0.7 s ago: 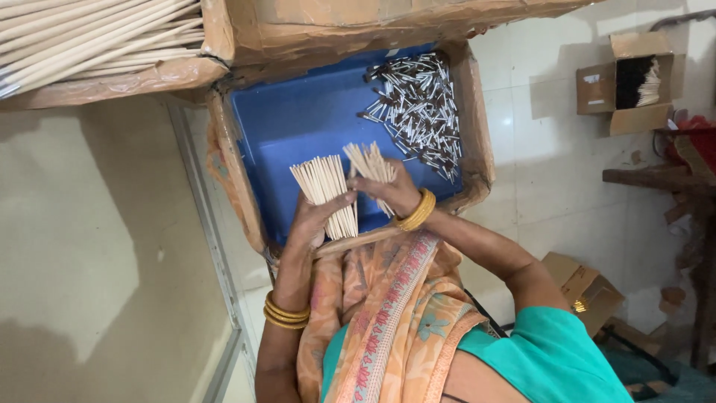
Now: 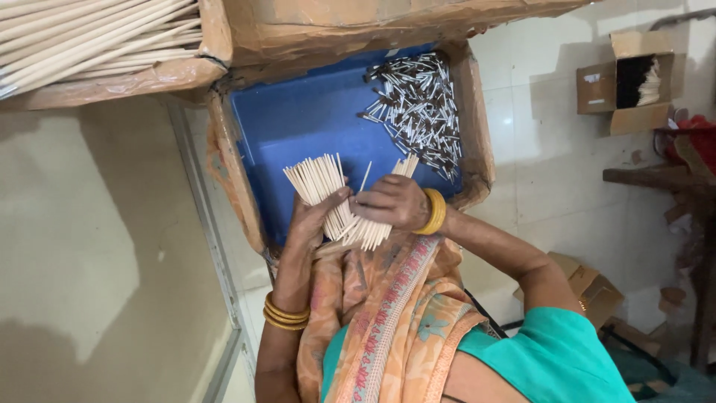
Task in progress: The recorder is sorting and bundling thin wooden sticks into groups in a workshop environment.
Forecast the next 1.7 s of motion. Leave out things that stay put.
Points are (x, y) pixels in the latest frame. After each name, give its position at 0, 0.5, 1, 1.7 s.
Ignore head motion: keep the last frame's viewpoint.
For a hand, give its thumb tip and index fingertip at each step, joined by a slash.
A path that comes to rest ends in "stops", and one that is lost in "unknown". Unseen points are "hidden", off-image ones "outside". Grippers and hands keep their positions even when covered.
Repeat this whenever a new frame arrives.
bundle of thin wooden sticks: (383, 206) (381, 202) (374, 169) (380, 210)
right hand: (366, 210)/(349, 203) (362, 215)/(352, 201) (356, 176)/(356, 172) (372, 219)/(354, 209)

